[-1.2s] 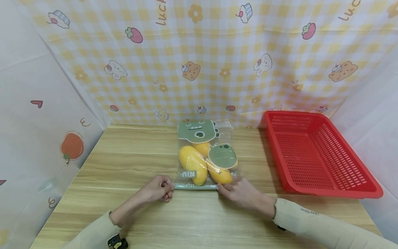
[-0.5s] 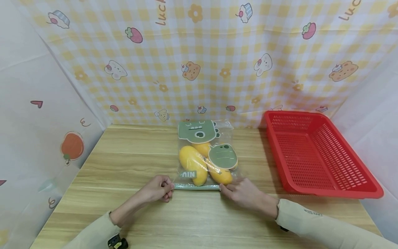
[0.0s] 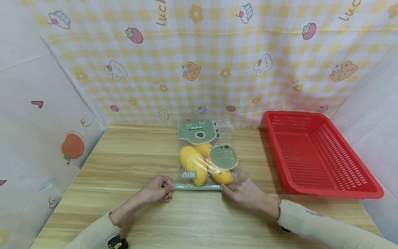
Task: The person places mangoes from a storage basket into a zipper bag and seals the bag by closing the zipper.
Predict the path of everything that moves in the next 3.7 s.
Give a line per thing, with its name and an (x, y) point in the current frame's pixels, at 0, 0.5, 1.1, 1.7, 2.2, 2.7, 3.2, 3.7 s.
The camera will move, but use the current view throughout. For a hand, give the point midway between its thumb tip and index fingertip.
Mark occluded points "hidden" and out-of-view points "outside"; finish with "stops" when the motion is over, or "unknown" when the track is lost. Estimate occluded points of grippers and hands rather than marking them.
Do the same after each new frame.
right hand: (223, 190) (225, 190) (227, 189) (229, 189) (231, 189) (234, 188) (237, 189) (242, 189)

